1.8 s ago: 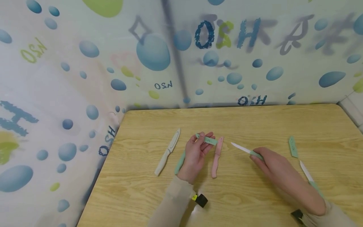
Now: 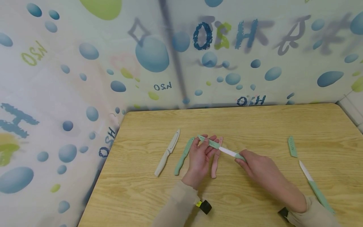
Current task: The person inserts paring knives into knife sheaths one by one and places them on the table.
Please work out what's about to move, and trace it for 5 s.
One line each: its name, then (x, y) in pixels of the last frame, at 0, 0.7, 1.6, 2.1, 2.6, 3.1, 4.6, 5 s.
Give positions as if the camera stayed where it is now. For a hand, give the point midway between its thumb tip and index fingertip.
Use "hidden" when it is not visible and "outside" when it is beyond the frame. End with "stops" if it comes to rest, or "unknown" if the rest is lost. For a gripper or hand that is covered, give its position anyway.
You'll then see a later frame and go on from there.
green knife sheath: (210, 143) (211, 143) (215, 146) (218, 147) (220, 148) (222, 149) (233, 143) (235, 146)
left hand: (204, 137) (206, 138) (211, 141) (214, 142) (216, 144) (218, 144) (230, 137) (232, 141)
right hand: (236, 160) (234, 160) (233, 160) (233, 160) (232, 160) (232, 160) (252, 157) (258, 158)

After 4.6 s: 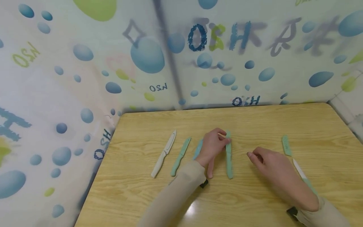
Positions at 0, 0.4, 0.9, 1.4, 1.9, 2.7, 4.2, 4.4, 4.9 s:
green knife sheath: (286, 146) (286, 146) (286, 146) (287, 146) (286, 146) (264, 146) (254, 153) (255, 154) (257, 147)
left hand: (226, 137) (227, 141) (228, 138) (204, 136) (194, 139) (201, 141) (250, 145) (252, 146) (253, 150)
right hand: (247, 156) (253, 157) (267, 151) (284, 141) (285, 151) (264, 152) unknown

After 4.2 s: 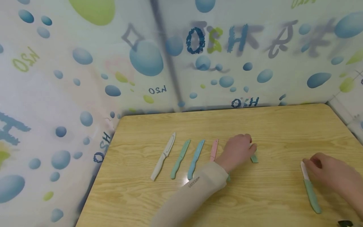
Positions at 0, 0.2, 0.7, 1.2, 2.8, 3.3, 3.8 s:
green-handled paring knife: (309, 185) (309, 185) (309, 185) (309, 185) (306, 176) (296, 164) (295, 166)
green knife sheath: (253, 154) (254, 156) (257, 149) (255, 146) (199, 142) stops
left hand: (249, 146) (251, 147) (253, 151) (254, 147) (192, 135) stops

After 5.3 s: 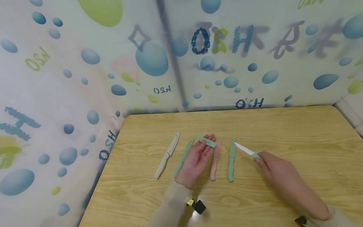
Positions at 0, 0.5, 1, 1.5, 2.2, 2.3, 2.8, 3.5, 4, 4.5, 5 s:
green-handled paring knife: (258, 157) (247, 160) (242, 159) (241, 160) (240, 159) (240, 160) (239, 159) (238, 159) (238, 159) (237, 159) hidden
green knife sheath: (208, 142) (209, 143) (210, 144) (210, 144) (211, 144) (211, 144) (212, 144) (215, 145) (216, 146) (219, 148) hidden
left hand: (203, 138) (204, 139) (206, 139) (206, 139) (206, 139) (206, 139) (209, 140) (211, 141) (213, 142) (217, 143) unknown
right hand: (253, 161) (243, 164) (238, 162) (237, 163) (236, 162) (236, 162) (235, 162) (234, 161) stops

